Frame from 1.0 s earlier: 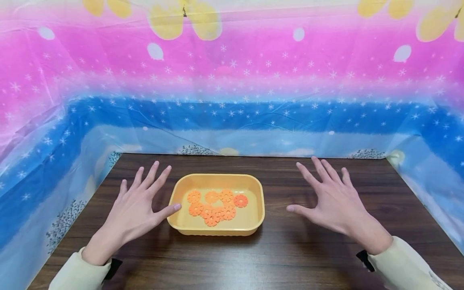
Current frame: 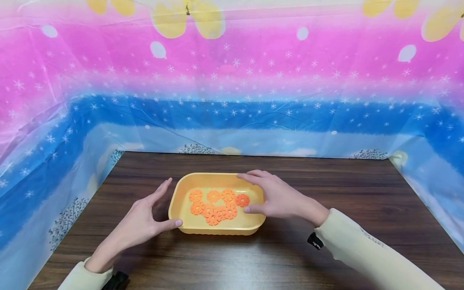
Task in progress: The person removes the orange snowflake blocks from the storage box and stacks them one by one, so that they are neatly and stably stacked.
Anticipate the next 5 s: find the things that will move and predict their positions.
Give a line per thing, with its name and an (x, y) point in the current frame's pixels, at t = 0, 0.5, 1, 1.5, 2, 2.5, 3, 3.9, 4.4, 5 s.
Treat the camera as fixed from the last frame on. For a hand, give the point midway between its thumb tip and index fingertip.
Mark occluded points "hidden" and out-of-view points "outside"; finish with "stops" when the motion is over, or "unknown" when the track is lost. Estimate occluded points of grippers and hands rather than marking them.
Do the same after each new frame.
orange snowflake block: (213, 218) (213, 218) (213, 218) (213, 218) (213, 218) (212, 216) (212, 215) (210, 208) (227, 195) (263, 184)
right hand: (235, 190) (218, 200) (214, 206) (211, 210) (212, 214) (211, 211) (211, 211) (209, 205) (223, 192) (258, 183)

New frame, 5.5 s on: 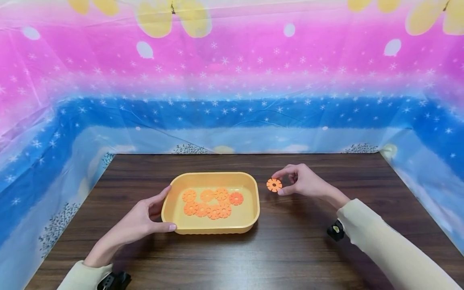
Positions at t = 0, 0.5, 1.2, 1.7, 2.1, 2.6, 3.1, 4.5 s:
orange snowflake block: (274, 184) (282, 188) (290, 190) (292, 193) stops
right hand: (269, 183) (276, 187) (284, 188) (287, 191) (287, 192) (287, 192) (287, 192) (273, 186)

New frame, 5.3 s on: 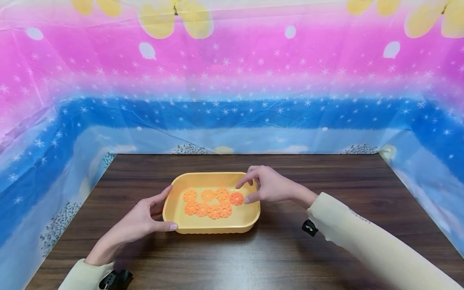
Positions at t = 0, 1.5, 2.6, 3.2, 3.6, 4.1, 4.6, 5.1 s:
right hand: (234, 194) (212, 210) (206, 210) (208, 210) (207, 211) (208, 210) (206, 206) (207, 211)

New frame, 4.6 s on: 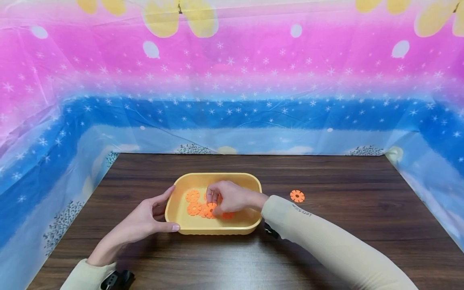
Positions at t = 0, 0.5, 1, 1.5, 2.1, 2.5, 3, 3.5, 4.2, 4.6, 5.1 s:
orange snowflake block: (210, 210) (211, 212) (211, 209) (224, 190) (249, 182) (265, 183) (287, 186) (298, 191) (298, 195) stops
right hand: (209, 207) (209, 211) (210, 206) (219, 189) (244, 182) (259, 182) (281, 185) (291, 189) stops

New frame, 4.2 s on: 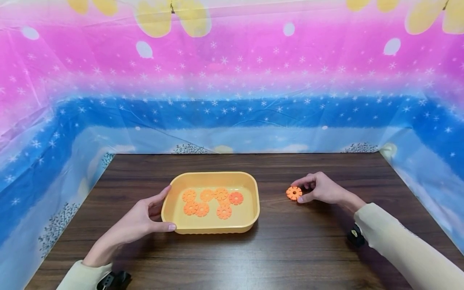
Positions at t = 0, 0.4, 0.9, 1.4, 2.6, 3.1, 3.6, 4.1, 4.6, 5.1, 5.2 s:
right hand: (287, 190) (287, 191) (287, 191) (286, 191) (287, 186) (273, 188) (256, 190) (238, 194) (225, 201) (219, 206) (219, 206)

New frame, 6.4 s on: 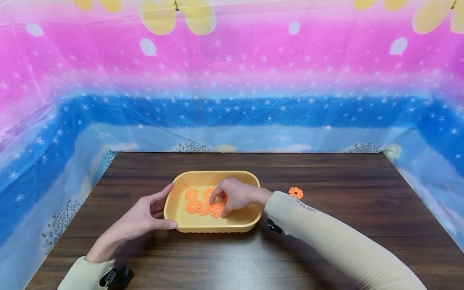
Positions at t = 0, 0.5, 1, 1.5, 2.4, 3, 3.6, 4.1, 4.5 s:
orange snowflake block: (218, 210) (217, 210) (217, 210) (215, 209) (213, 209) (211, 205) (214, 201) (222, 200) (231, 198)
right hand: (213, 208) (215, 206) (215, 206) (213, 207) (211, 207) (209, 201) (212, 199) (218, 197) (227, 196)

